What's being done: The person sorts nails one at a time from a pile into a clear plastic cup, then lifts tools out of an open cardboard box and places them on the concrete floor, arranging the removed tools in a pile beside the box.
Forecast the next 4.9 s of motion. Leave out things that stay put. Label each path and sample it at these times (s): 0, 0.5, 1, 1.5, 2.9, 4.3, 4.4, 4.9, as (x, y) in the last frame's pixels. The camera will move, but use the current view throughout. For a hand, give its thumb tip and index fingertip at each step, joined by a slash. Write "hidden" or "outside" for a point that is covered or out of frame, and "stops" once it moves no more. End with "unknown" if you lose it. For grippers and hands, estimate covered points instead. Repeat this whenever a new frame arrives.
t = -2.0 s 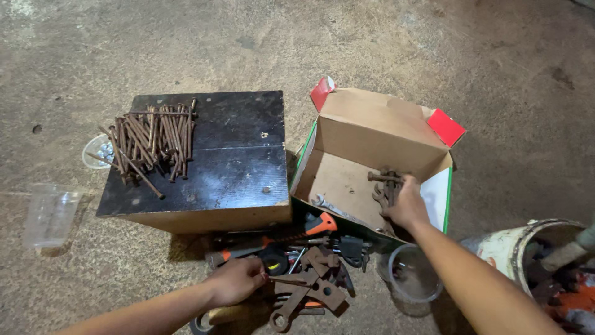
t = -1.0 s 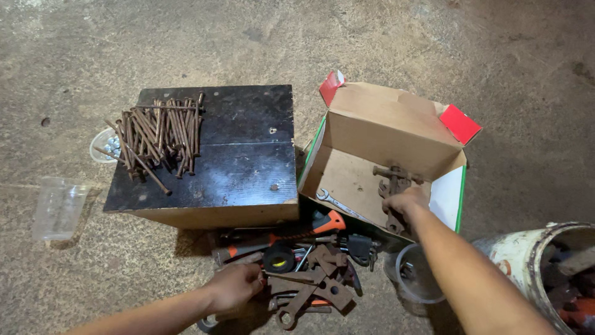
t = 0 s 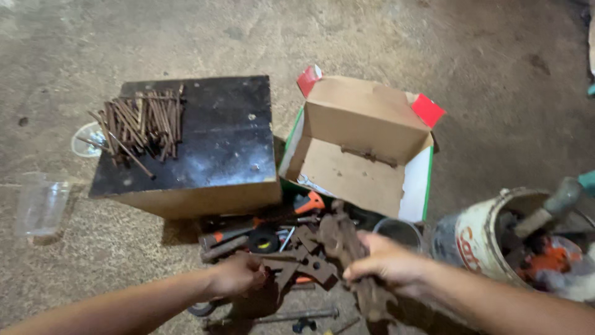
cardboard shoe box: (358, 149) (358, 149) (358, 149) (358, 149) (358, 149) (358, 149) (356, 149) (387, 76)
bunch of rusty wrenches: (353, 261) (359, 283) (359, 278) (359, 273) stops
rusty bolts: (368, 155) (368, 155) (368, 155) (367, 155) (372, 171) hidden hidden hidden
silver combination wrench: (314, 186) (314, 186) (314, 186) (314, 186) (354, 172) hidden hidden hidden
left hand: (267, 277)/(264, 281) (296, 299)/(291, 300) (292, 300)/(284, 301) (319, 228)/(312, 234) (343, 182)/(342, 174) (339, 316)/(337, 315) (346, 316)/(342, 317) (385, 231)/(387, 227)
right hand: (350, 276)/(336, 250) (364, 303)/(360, 271) (380, 286)/(368, 257) (384, 168)/(386, 158) (371, 163)/(364, 158) (351, 210)/(349, 196) (352, 208)/(343, 199) (383, 143)/(368, 122)

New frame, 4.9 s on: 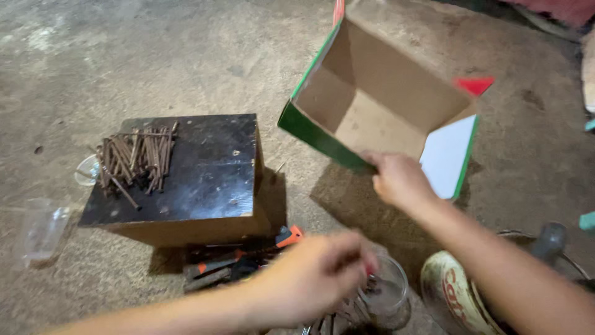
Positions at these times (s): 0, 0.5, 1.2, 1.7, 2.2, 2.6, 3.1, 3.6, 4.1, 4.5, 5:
cardboard shoe box: (381, 112) (161, 35) outside outside outside outside outside outside stops
orange and black claw hammer: (249, 252) (249, 252) (249, 252) (249, 252) (249, 252) (249, 252) (249, 252) (220, 232) (148, 270) outside outside
left hand: (365, 274)/(369, 270) (56, 141)/(71, 129) outside outside outside outside outside outside outside outside outside
right hand: (377, 177)/(362, 155) (208, 123)/(203, 116) (120, 297)/(113, 301) outside/(134, 283) (144, 334)/(126, 292) (130, 330)/(129, 302) (261, 227)/(250, 209) (265, 229)/(263, 207) (213, 286)/(223, 251) outside outside

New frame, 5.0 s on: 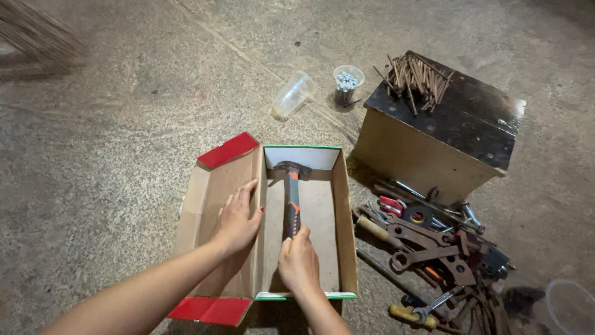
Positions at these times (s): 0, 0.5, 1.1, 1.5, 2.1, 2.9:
orange and black claw hammer: (294, 210) (303, 215) (318, 218) (318, 218) (319, 223) (319, 223)
right hand: (289, 237)/(303, 226) (299, 246)/(311, 241) (319, 253)/(316, 226) (318, 241)/(322, 219) (332, 206)/(334, 205) (407, 224)/(412, 212)

